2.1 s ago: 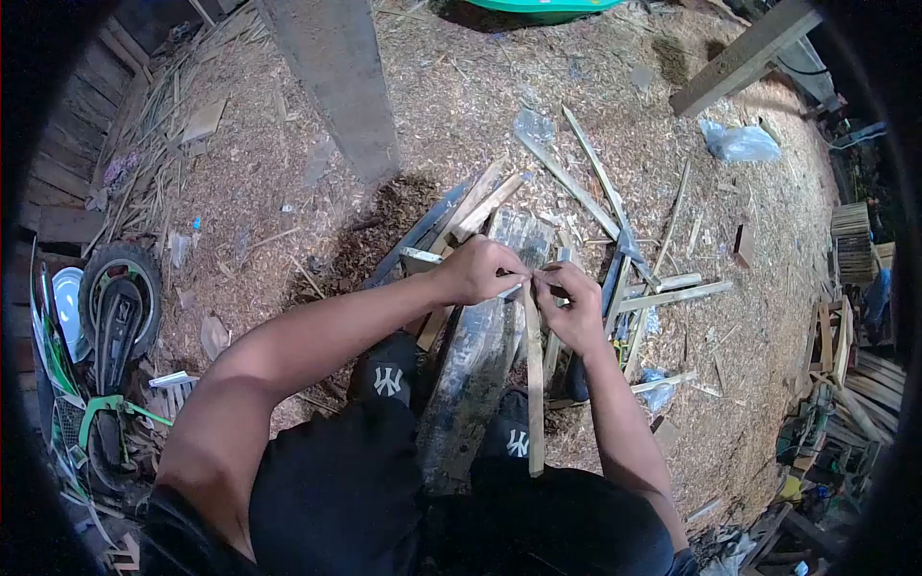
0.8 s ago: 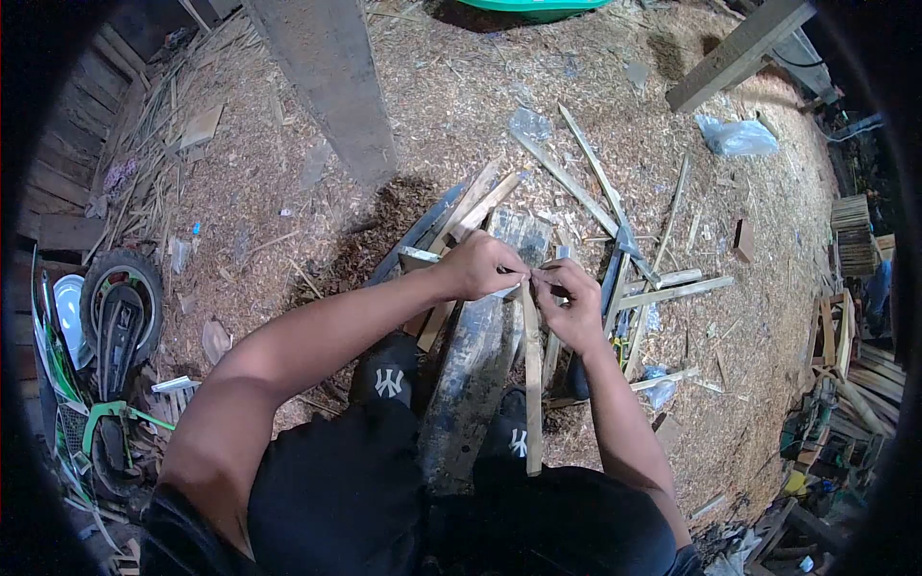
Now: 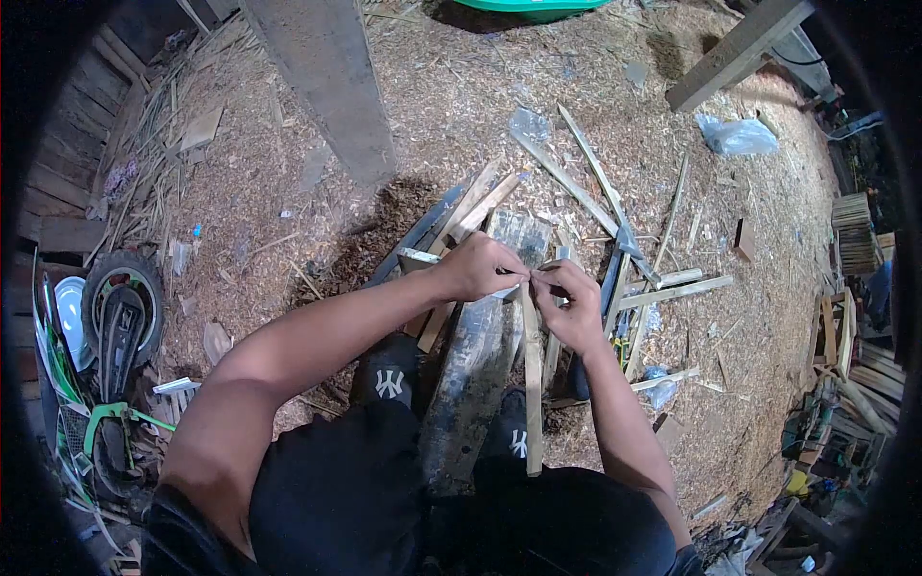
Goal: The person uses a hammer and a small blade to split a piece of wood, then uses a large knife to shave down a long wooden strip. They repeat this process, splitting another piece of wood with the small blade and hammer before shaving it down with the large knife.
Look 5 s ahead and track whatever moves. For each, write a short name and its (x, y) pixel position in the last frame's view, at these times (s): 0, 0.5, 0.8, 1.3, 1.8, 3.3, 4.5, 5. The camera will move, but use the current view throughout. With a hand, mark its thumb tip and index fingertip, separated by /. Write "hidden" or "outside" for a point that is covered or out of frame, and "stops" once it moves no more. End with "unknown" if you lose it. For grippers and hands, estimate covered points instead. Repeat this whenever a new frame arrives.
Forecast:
hammer with wooden handle: (621, 282) (621, 282) (621, 282) (625, 275) (624, 279) (574, 297) stops
right hand: (541, 282)/(541, 278) (541, 283)/(541, 278) (544, 284)/(542, 272) (617, 299)/(627, 295) (622, 311)/(628, 302) (605, 349)/(599, 310) (600, 355)/(600, 318) (599, 355)/(595, 318)

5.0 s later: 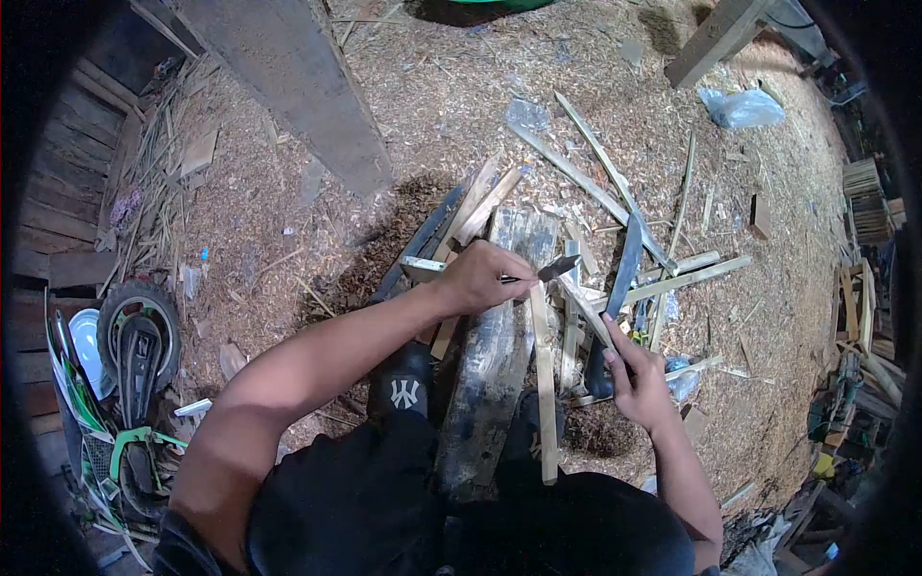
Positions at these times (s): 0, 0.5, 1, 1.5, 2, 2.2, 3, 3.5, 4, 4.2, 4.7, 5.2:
hammer with wooden handle: (583, 302) (584, 299) (590, 298) (602, 287) (584, 302) (585, 298) (587, 302) (595, 291) (593, 296) (585, 303) (594, 296) (591, 296)
right hand: (613, 356)/(607, 317) (616, 355)/(611, 316) (625, 349)/(623, 306) (623, 349)/(619, 307) (617, 354)/(611, 315) (620, 351)/(614, 311) (626, 348)/(619, 304) (629, 345)/(624, 300) (629, 348)/(619, 306) (622, 352)/(611, 311) (629, 350)/(621, 308) (623, 351)/(612, 306)

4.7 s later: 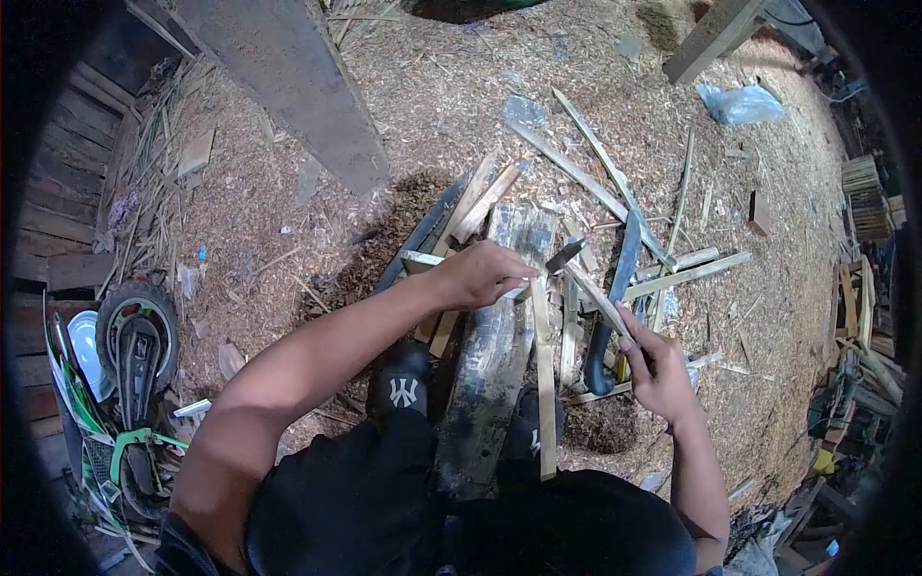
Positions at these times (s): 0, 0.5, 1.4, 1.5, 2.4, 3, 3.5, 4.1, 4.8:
hammer with wooden handle: (594, 292) (590, 293) (592, 286) (589, 293) (602, 277) (613, 285) (593, 299) (612, 301) (589, 302)

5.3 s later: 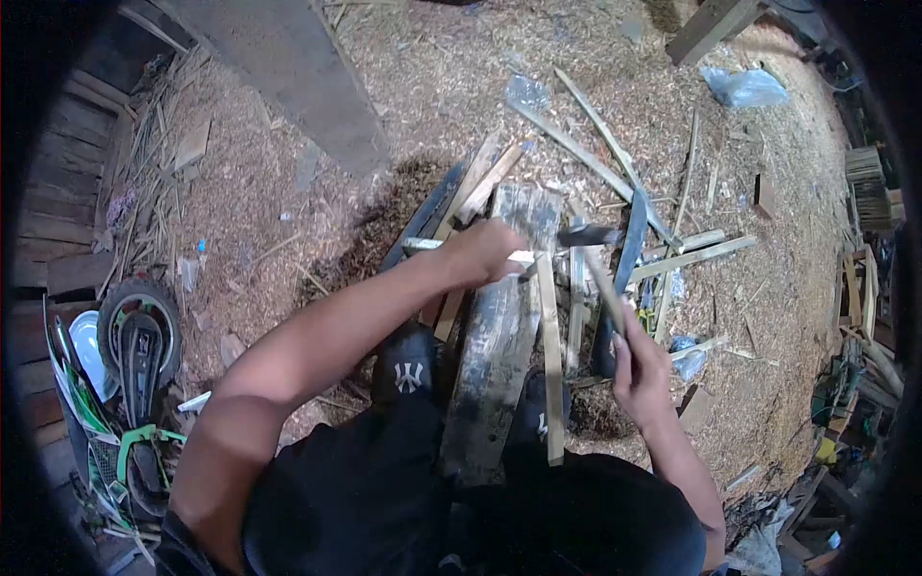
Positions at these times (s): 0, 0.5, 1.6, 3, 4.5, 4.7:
hammer with wooden handle: (602, 281) (579, 280) (620, 253) (640, 269) stops
short white board: (432, 248) (439, 251) (479, 256) (491, 264) (507, 237) (496, 229)
narrow wooden slat: (553, 357) (560, 347) (584, 321) (589, 167) (570, 175) (552, 162)
grayish wooden slat: (578, 298) (578, 298) (578, 298) (578, 298) (625, 271) (617, 281)
left hand: (517, 274)/(517, 256) (522, 266)/(514, 252) (447, 264)/(466, 233) (472, 237)/(467, 239) (464, 248)/(477, 232) (447, 247)/(465, 233)
right hand: (613, 342)/(608, 305) (568, 320)/(572, 319) (598, 280)/(595, 285) (551, 246)/(558, 235) (644, 240)/(646, 231) (623, 255)/(629, 244)

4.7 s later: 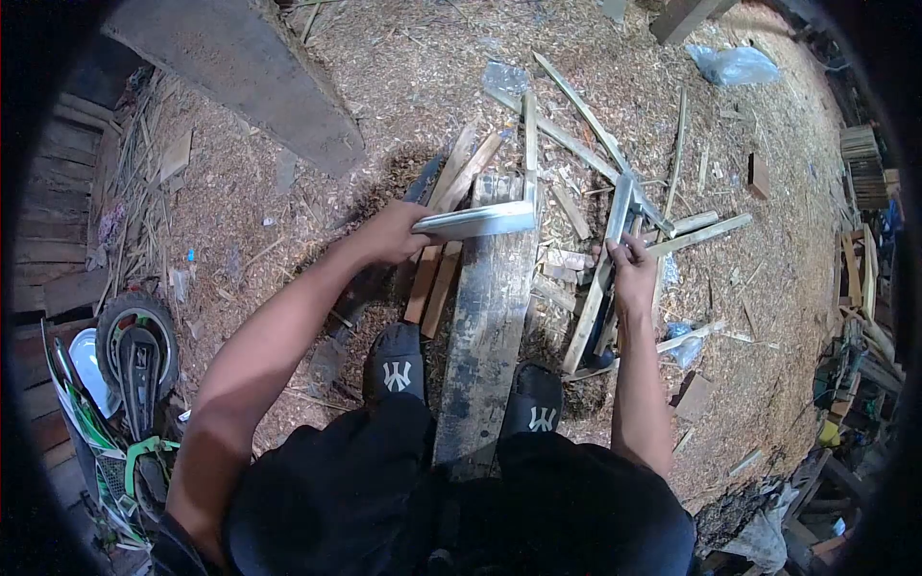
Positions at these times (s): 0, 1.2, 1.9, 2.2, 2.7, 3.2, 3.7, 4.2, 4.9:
short white board: (475, 222) (473, 237) (479, 255) (483, 245) (485, 235) (505, 240) (501, 249) (498, 249) (508, 259)
narrow wooden slat: (530, 150) (549, 166) (575, 187) (578, 176) (568, 181) (582, 196) (578, 188) (576, 185) (609, 190)
grayish wooden slat: (602, 271) (579, 268) (616, 257) (607, 253) (616, 259) stops
long pale wooden strip: (689, 239) (689, 239) (689, 239) (689, 239) (689, 239) (689, 239) (689, 239) (733, 253) (662, 200)
left hand: (426, 244)/(445, 227) (410, 240)/(450, 224) (411, 244)/(458, 232) (411, 244)/(461, 227) (430, 232)/(471, 215) (473, 246)/(504, 217) (434, 249)/(497, 236) (444, 249)/(496, 238) (448, 243)/(506, 247)
right hand: (611, 242)/(617, 230) (576, 287)/(597, 268) (611, 264)/(616, 256) (600, 261)/(617, 238) (625, 288)/(626, 275) (666, 348)/(666, 336) (670, 255)/(667, 262) (719, 251)/(718, 251) (639, 216)/(667, 201)

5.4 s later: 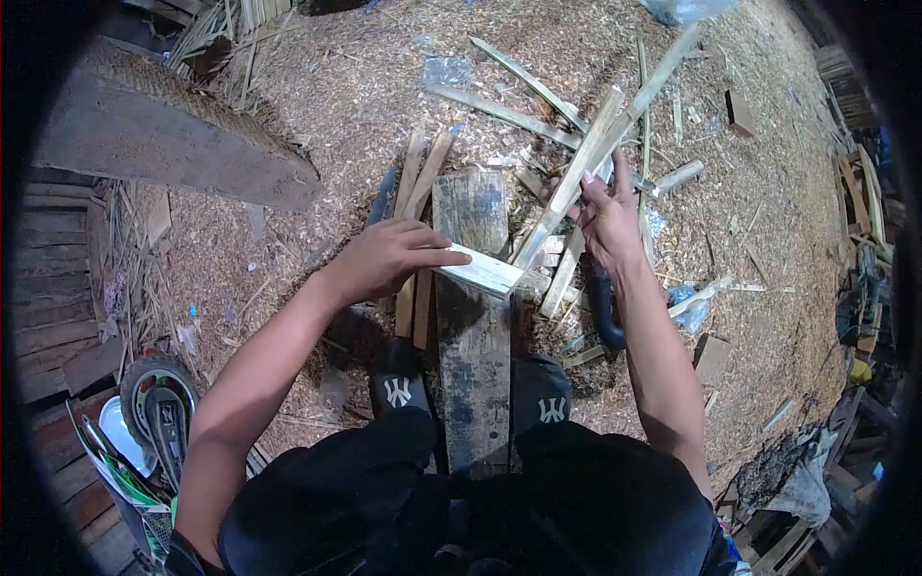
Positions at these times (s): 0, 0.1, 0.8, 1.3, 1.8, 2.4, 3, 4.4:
short white board: (475, 269) (476, 270) (478, 275) (480, 276) (466, 278) (417, 289) (415, 291) (365, 307)
long pale wooden strip: (608, 144) (607, 143) (601, 134) (601, 134) (595, 140) (533, 144) (533, 152) (524, 169)
left hand: (420, 262)/(471, 258) (422, 262)/(472, 258) (426, 267)/(472, 263) (423, 269)/(473, 265) (413, 268)/(462, 268) (364, 287)/(410, 279) (362, 288)/(409, 280) (476, 251)/(457, 260)
right hand: (585, 177)/(610, 150) (588, 176)/(609, 148) (596, 173)/(598, 145) (586, 173)/(596, 148) (568, 173)/(569, 161) (508, 177)/(508, 175) (503, 186)/(502, 185) (484, 227)/(481, 229)

